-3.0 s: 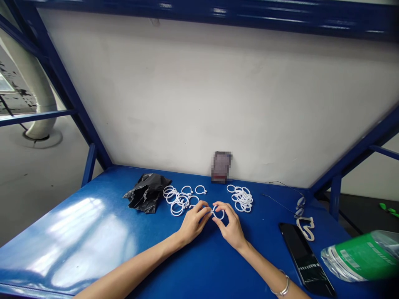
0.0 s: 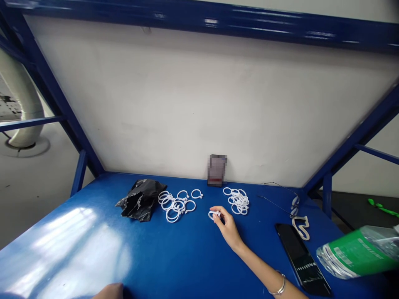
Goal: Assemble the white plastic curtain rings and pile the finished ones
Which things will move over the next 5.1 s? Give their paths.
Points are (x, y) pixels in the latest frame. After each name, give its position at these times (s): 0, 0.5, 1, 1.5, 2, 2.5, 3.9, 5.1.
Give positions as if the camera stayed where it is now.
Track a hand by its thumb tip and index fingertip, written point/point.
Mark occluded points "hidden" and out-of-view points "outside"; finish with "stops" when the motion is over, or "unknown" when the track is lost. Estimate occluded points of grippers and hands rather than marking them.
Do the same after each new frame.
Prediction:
white plastic curtain ring: (214, 214) (213, 215) (212, 216) (208, 218) (211, 218) (210, 220) stops
right hand: (214, 213)/(210, 211) (214, 214)/(210, 211) (215, 214)/(209, 208) (213, 215)/(208, 203) (215, 216)/(214, 221) (212, 221)/(212, 226) (211, 223)/(213, 229) (211, 220)/(215, 226)

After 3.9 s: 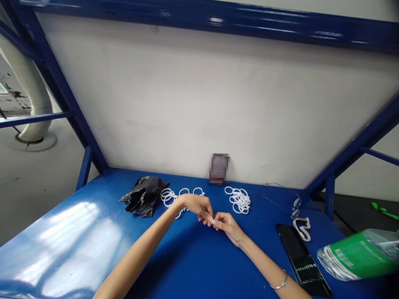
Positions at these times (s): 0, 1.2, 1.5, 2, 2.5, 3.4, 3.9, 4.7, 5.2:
white plastic curtain ring: (211, 221) (212, 220) (213, 216) (217, 213) (220, 208) stops
left hand: (214, 223)/(210, 229) (209, 219)/(212, 225) (213, 219)/(213, 223) (223, 221)/(213, 221) (224, 212)/(217, 215) (218, 205)/(220, 204) (216, 206)/(219, 206) (215, 208)/(219, 209) (218, 205)/(222, 206)
right hand: (213, 221)/(214, 227) (213, 218)/(217, 224) (216, 216)/(218, 222) (221, 212)/(226, 223) (225, 206)/(230, 221) (219, 212)/(216, 213) (220, 211)/(224, 197) (219, 211)/(223, 200) (220, 211)/(223, 201)

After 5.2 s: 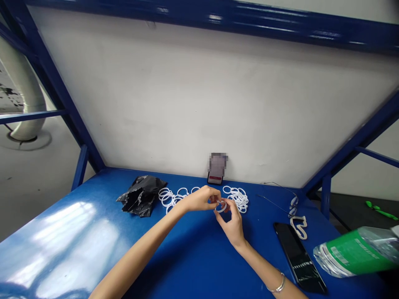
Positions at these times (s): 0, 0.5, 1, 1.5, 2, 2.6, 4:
white plastic curtain ring: (221, 206) (217, 205) (220, 203) (219, 207) (220, 209) (214, 212) (214, 213)
left hand: (216, 205)/(220, 205) (215, 203)/(222, 201) (223, 200)/(224, 200) (223, 202)/(225, 205) (222, 204)/(222, 206) (217, 206)/(214, 205) (214, 211)/(213, 218)
right hand: (218, 210)/(221, 200) (222, 204)/(218, 205) (223, 205)/(221, 205) (224, 205)/(223, 204) (223, 205)/(222, 205) (216, 207)/(217, 208) (216, 211)/(216, 221)

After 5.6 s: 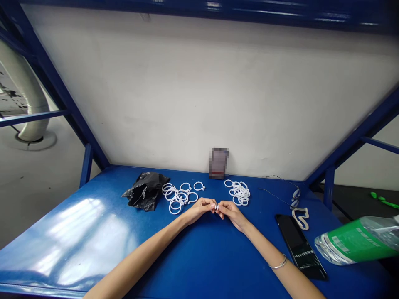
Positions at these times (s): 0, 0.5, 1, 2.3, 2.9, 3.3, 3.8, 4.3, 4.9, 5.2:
left hand: (216, 205)/(214, 212) (216, 206)/(216, 214) (216, 207)/(211, 219) (217, 212)/(212, 220) (216, 207)/(215, 216) (216, 204)/(215, 213) (217, 206)/(216, 213) (217, 205)/(216, 210) (216, 203)/(218, 202) (215, 204)/(218, 203)
right hand: (218, 206)/(217, 212) (219, 206)/(220, 213) (219, 209)/(220, 214) (216, 211)/(214, 209) (217, 208)/(214, 208) (217, 206)/(216, 205) stops

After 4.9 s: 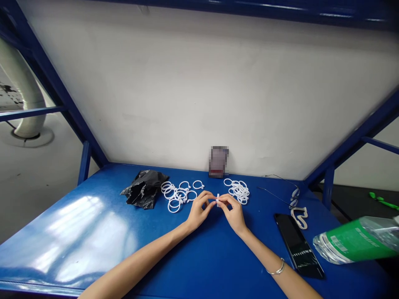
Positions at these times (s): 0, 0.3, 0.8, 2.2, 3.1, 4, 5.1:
white plastic curtain ring: (218, 200) (217, 201) (216, 202) (216, 204) (218, 202) (239, 190) hidden
white plastic curtain ring: (198, 184) (198, 184) (198, 184) (198, 184) (198, 184) (204, 192) (212, 200)
left hand: (215, 202)/(217, 200) (214, 203)/(217, 202) (214, 206)/(217, 204) (213, 205)/(215, 207) (218, 209)/(219, 208) (203, 198)/(211, 194) (216, 204)/(217, 193)
right hand: (219, 201)/(217, 202) (219, 201)/(215, 202) (218, 203)/(215, 203) (220, 202)/(218, 206) (221, 201)/(219, 201) (238, 188)/(237, 188) (220, 199)/(218, 200)

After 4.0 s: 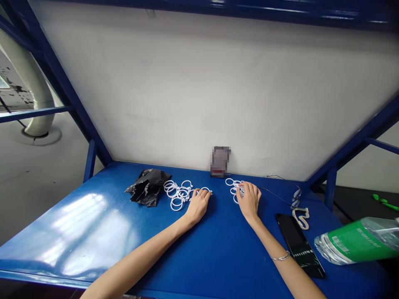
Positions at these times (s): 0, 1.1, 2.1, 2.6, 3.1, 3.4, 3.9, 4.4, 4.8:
white plastic curtain ring: (206, 191) (214, 198) (214, 200) (217, 199) (217, 200) (217, 203) (217, 207) stops
left hand: (205, 197)/(213, 193) (218, 203)/(218, 192) (221, 203)/(219, 196) (218, 198)/(223, 200) (216, 196)/(218, 204) (216, 199)/(213, 211) (218, 205)/(214, 218) (218, 206)/(211, 219) (218, 208)/(219, 218)
right hand: (239, 188)/(238, 187) (222, 198)/(220, 199) (222, 197)/(221, 198) (221, 197)/(220, 198) (219, 200)/(218, 202) (219, 202)/(219, 207) (218, 206)/(220, 212) stops

